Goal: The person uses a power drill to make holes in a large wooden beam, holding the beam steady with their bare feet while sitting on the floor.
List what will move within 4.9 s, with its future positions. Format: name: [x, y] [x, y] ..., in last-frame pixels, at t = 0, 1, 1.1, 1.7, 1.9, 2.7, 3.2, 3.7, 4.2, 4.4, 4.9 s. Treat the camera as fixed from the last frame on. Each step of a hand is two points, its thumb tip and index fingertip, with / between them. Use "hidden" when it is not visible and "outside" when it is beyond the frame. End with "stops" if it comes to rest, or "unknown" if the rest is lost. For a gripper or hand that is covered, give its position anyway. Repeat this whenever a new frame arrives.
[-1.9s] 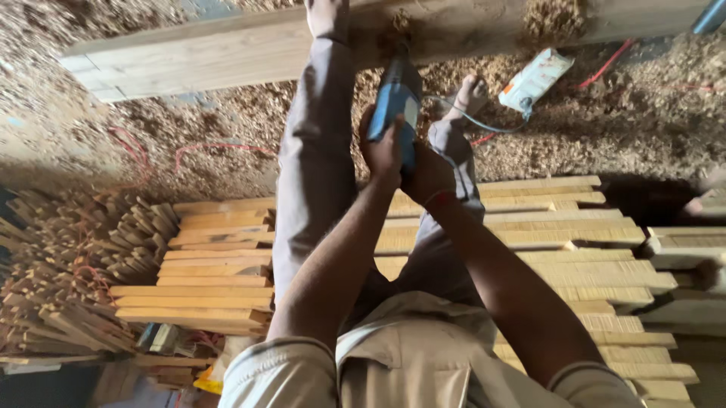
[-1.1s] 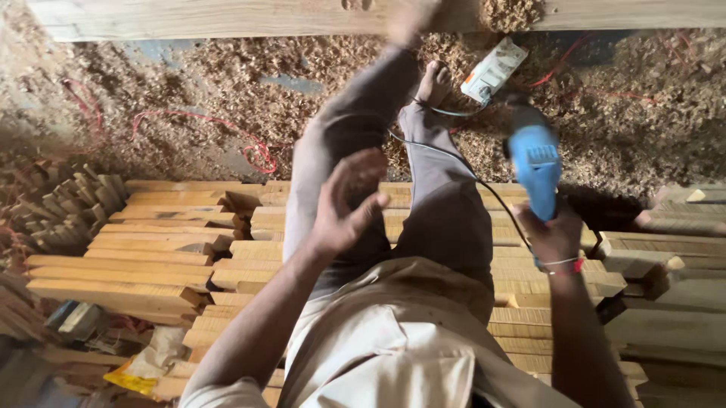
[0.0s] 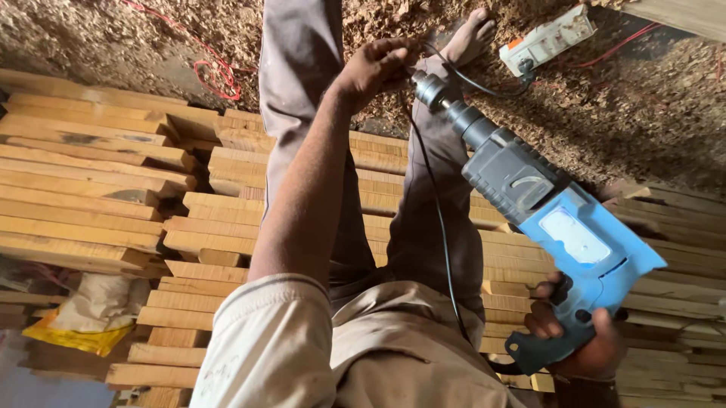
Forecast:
blue and black power drill: [552, 215] [553, 217] [553, 211] [569, 225] [567, 225] [560, 224] [544, 225] [517, 234] [506, 233] [492, 232] [487, 232]
left hand: [406, 51]/[412, 41] [325, 51]/[307, 1] [306, 66]/[310, 8] [403, 34]/[400, 25] [423, 35]/[416, 30] outside/[419, 20] outside/[397, 2] [434, 11]/[434, 12] [451, 41]/[432, 38] [440, 7]/[428, 8] [437, 51]/[429, 60]
right hand: [608, 314]/[557, 284] [608, 309]/[555, 286] [610, 312]/[560, 288] [613, 333]/[562, 298] [612, 333]/[561, 298] [607, 329]/[556, 294] [589, 336]/[549, 299] [541, 349]/[534, 313] [519, 345]/[526, 311] [514, 343]/[522, 308] [502, 344]/[509, 308]

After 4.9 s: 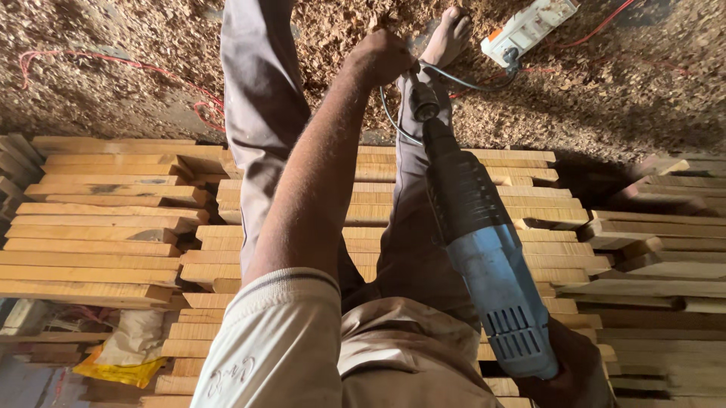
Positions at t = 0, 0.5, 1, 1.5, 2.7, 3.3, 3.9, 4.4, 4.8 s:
blue and black power drill: [479, 232] [470, 230] [470, 230] [436, 125] [380, 83] [399, 39] [392, 3] [395, 39] [387, 34]
left hand: [407, 54]/[402, 65] [401, 36]/[387, 41] [405, 77]/[411, 74] [362, 40]/[358, 49] [379, 115]/[351, 72] [415, 28]/[399, 24] [419, 66]/[369, 12] [418, 64]/[364, 35] [391, 58]/[352, 45]
right hand: [504, 351]/[511, 311] [503, 356]/[507, 312] [502, 358]/[508, 317] [453, 252]/[463, 231] [397, 185]/[409, 154] [397, 118]/[441, 74] [378, 113]/[394, 95] [384, 124]/[395, 108] [373, 128]/[387, 111]

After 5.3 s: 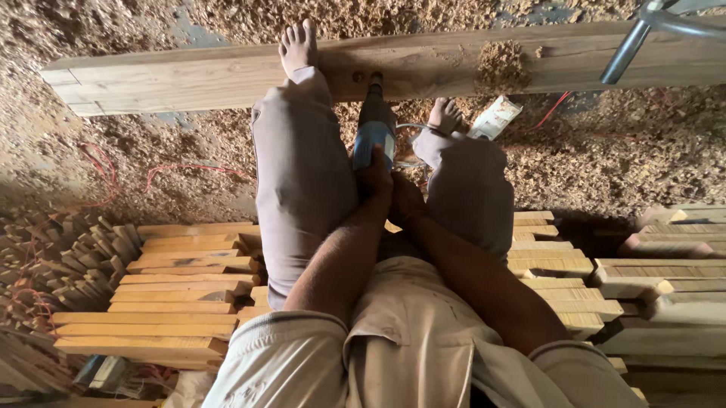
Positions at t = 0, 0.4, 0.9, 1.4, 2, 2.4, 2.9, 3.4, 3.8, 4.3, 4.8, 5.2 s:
left hand: [379, 144]/[356, 149] [375, 145]/[354, 152] [376, 147]/[354, 163] [376, 148]/[353, 158] [377, 151]/[354, 161] [378, 153]/[353, 158] [380, 155]/[352, 157] [382, 158]/[352, 157] [388, 147]/[358, 133] [388, 148]/[360, 130] [377, 142]/[352, 136] [375, 145]/[351, 140]

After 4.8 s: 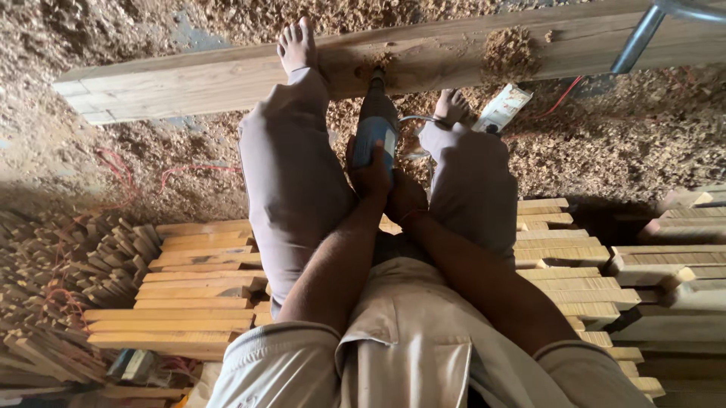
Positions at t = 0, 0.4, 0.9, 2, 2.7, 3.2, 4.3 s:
left hand: [379, 143]/[354, 137] [377, 146]/[352, 141] [377, 145]/[355, 143] [378, 146]/[356, 143] [378, 148]/[356, 144] [373, 150]/[355, 150] [368, 143]/[364, 154]

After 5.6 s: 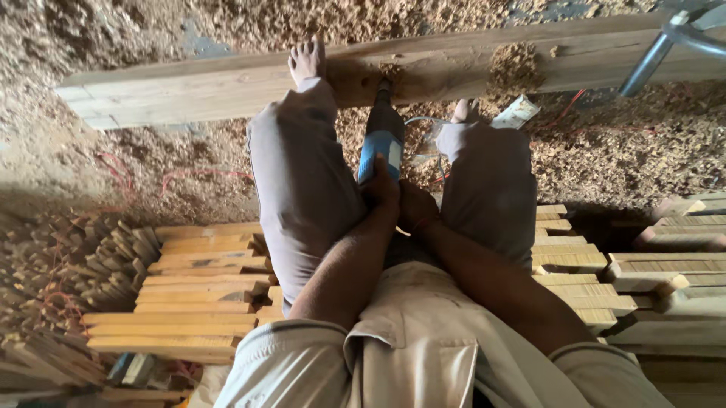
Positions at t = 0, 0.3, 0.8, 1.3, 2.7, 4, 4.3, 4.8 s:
blue and black power drill: [382, 136] [383, 136] [381, 136] [389, 132] [382, 134] [368, 146] [402, 173] [495, 209]
left hand: [388, 160]/[374, 163] [390, 158]/[373, 160] [390, 157]/[368, 159] [395, 149]/[368, 140] [379, 154]/[376, 180] [363, 172]/[347, 163] [409, 209]/[377, 192] [517, 279]/[471, 239]
right hand: [385, 197]/[392, 189] [386, 196]/[395, 187] [388, 198]/[398, 188] [389, 198]/[402, 184] [389, 194]/[397, 186] [406, 200]/[402, 183] [436, 254]/[438, 219] [528, 172]/[489, 176]

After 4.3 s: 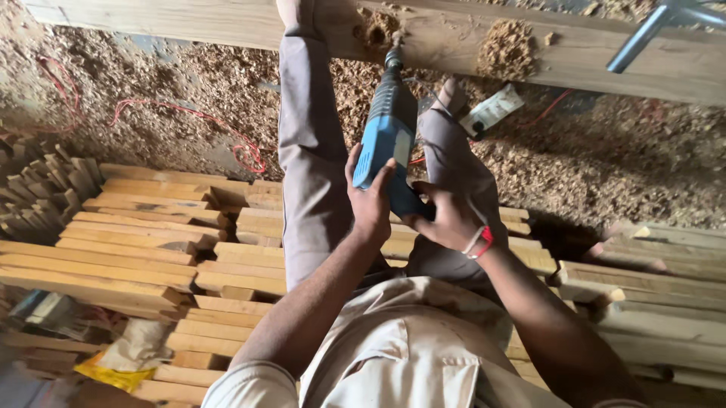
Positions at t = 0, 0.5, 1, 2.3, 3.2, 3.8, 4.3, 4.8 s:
blue and black power drill: [389, 127] [473, 175] [435, 176] [420, 231] [422, 234] [431, 245] [430, 243] [425, 241]
left hand: [390, 163]/[360, 142] [483, 239]/[447, 197] [339, 145]/[331, 118] [346, 11]/outside [348, 17]/[346, 4] [361, 35]/[360, 33] [370, 22]/[366, 14] [369, 20]/[364, 18]
right hand: [407, 216]/[414, 183] [510, 146]/[471, 149] [453, 134]/[413, 139] [438, 200]/[405, 184] [438, 207]/[410, 185] [453, 218]/[436, 182] [450, 216]/[434, 178] [443, 212]/[429, 175]

